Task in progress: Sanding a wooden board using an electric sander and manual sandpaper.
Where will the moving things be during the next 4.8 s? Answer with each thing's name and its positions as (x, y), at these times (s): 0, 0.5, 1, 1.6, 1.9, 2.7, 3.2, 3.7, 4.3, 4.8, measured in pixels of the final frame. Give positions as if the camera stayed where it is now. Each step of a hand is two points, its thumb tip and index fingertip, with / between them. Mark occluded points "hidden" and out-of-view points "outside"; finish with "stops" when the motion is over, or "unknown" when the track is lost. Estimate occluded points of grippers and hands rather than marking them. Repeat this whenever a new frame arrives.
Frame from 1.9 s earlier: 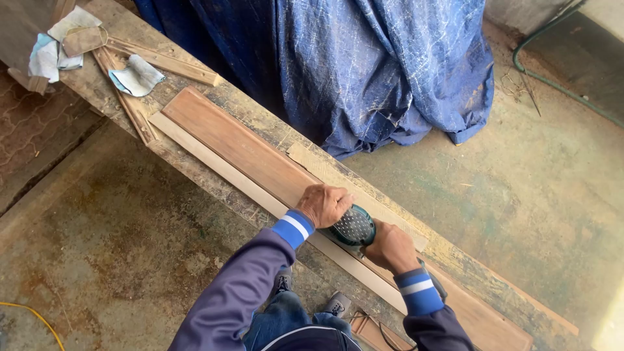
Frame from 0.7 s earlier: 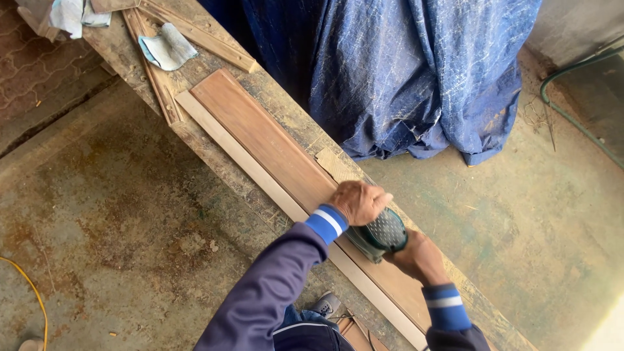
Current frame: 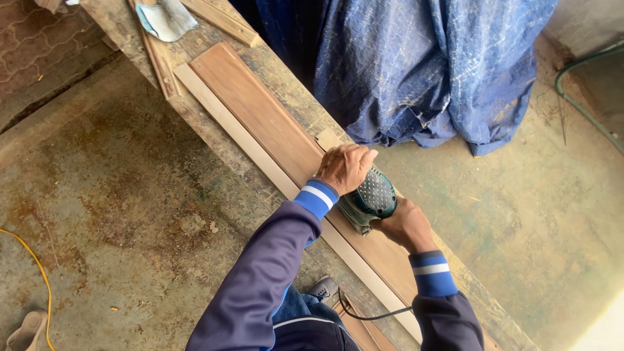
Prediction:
teal electric sander: (370, 198) (457, 298) outside (426, 285) (372, 223) (423, 278) (384, 240) (377, 248) outside outside
left hand: (373, 148)/(363, 159) (481, 273)/(468, 272) outside/(505, 345) (446, 249)/(422, 259) (384, 180)/(367, 194) (435, 241)/(417, 252) (391, 201)/(377, 209) (387, 211)/(377, 217) outside/(487, 347) outside
right hand: (372, 222)/(385, 207) (456, 321)/(469, 317) outside (425, 302)/(441, 282) (376, 245)/(391, 230) (424, 301)/(436, 286) (382, 256)/(396, 242) (390, 276)/(392, 263) outside outside

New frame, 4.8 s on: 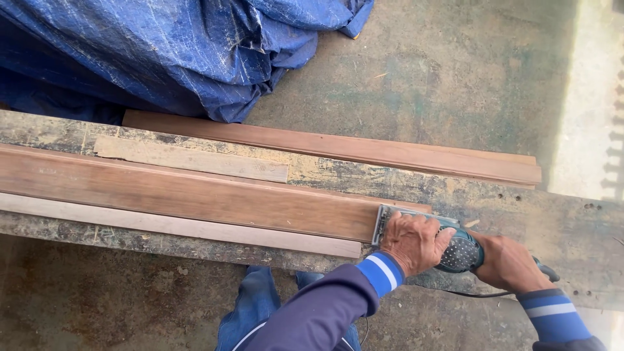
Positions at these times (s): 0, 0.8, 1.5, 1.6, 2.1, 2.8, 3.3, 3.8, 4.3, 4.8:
teal electric sander: (455, 250) (319, 221) (464, 232) (452, 224) (339, 205) (385, 229) (443, 251) (439, 244) (366, 222) (247, 207)
left hand: (449, 231)/(431, 235) (299, 199)/(296, 208) (456, 210)/(442, 218) (448, 200)/(434, 210) (318, 179)/(320, 187) (365, 204)/(362, 216) (439, 229)/(426, 232) (434, 218)/(420, 226) (349, 197)/(344, 205) (218, 180)/(222, 194)
right hand: (477, 262)/(461, 237) (348, 228)/(343, 214) (473, 248)/(473, 228) (463, 242)/(465, 219) (358, 217)/(359, 199) (403, 241)/(402, 223) (454, 265)/(453, 244) (452, 259)/(450, 235) (388, 235)/(387, 215) (274, 213)/(274, 199)

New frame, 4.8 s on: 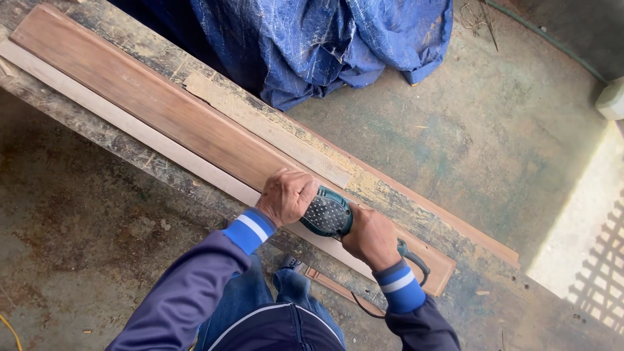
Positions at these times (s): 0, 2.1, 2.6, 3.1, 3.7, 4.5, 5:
teal electric sander: (326, 214) (399, 249) (281, 191) (201, 142) (49, 51) (137, 107) (263, 184)
left hand: (317, 181)/(308, 193) (388, 217)/(382, 221) (264, 145)/(267, 149) (175, 88)/(183, 99) outside/(36, 21) (133, 59)/(130, 76) (228, 113)/(228, 133)
right hand: (344, 228)/(347, 215) (407, 263)/(411, 238) (299, 214)/(315, 196) (217, 166)/(237, 158) (60, 67)/(84, 55) (138, 127)/(167, 119) (285, 223)/(307, 202)

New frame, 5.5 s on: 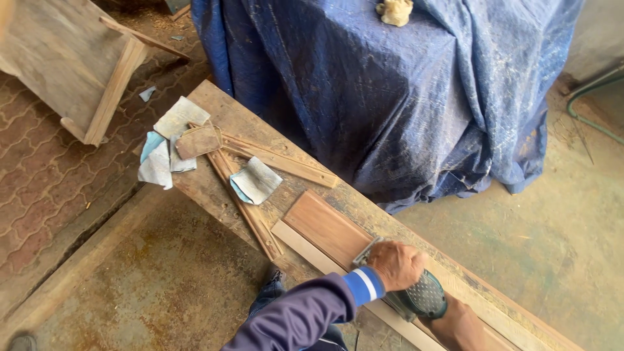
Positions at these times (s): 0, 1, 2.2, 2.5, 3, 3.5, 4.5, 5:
teal electric sander: (417, 292) (353, 259) (387, 268) (484, 334) outside (394, 286) (452, 299) (480, 325)
left hand: (423, 251)/(411, 264) (349, 216)/(336, 236) (383, 230)/(374, 240) (481, 300)/(471, 317) (521, 336)/(508, 346) (390, 248)/(378, 261) (450, 260)/(439, 280) (481, 293)/(470, 305)
right hand: (419, 314)/(433, 300) (357, 278)/(370, 247) (393, 286)/(404, 267) (487, 348)/(497, 325) outside/(522, 339) (398, 300)/(411, 282) (456, 316)/(466, 298) (480, 336)/(489, 312)

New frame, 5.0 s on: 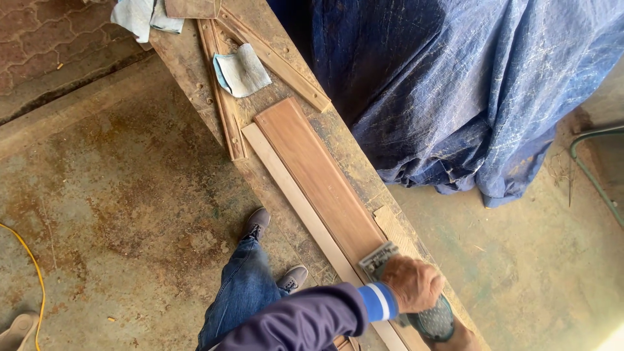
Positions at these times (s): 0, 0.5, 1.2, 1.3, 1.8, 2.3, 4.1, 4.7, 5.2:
teal electric sander: (426, 312) (347, 192) (392, 255) (412, 281) (426, 285) (343, 151) (442, 338) (317, 151) (307, 149)
left hand: (441, 273)/(425, 285) (358, 144)/(342, 162) (404, 209)/(386, 226) (426, 237)/(406, 255) (442, 247)/(421, 261) (350, 102)/(332, 121) (458, 296)/(439, 306) (325, 99)/(308, 117) (313, 99)/(302, 115)
right hand: (421, 327)/(438, 308) (346, 213)/(365, 197) (389, 274)/(407, 266) (408, 301)/(425, 290) (422, 304)/(437, 284) (346, 176)/(359, 166) unknown

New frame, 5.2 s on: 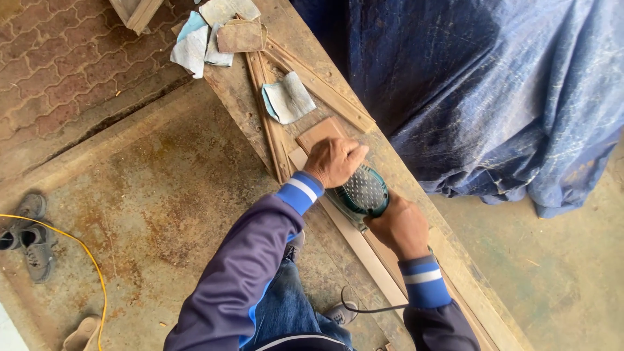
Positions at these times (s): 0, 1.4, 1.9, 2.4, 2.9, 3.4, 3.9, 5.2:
teal electric sander: (361, 193) outside (493, 344) outside (520, 348) (431, 250) (375, 166) outside
left hand: (366, 147)/(353, 160) (515, 325)/(498, 335) (509, 302)/(488, 312) outside (539, 312)/(518, 322) (442, 204)/(428, 212) (380, 108)/(367, 124) outside
right hand: (368, 217)/(381, 200) outside outside outside outside (434, 274)/(447, 255) (379, 195)/(395, 178) outside

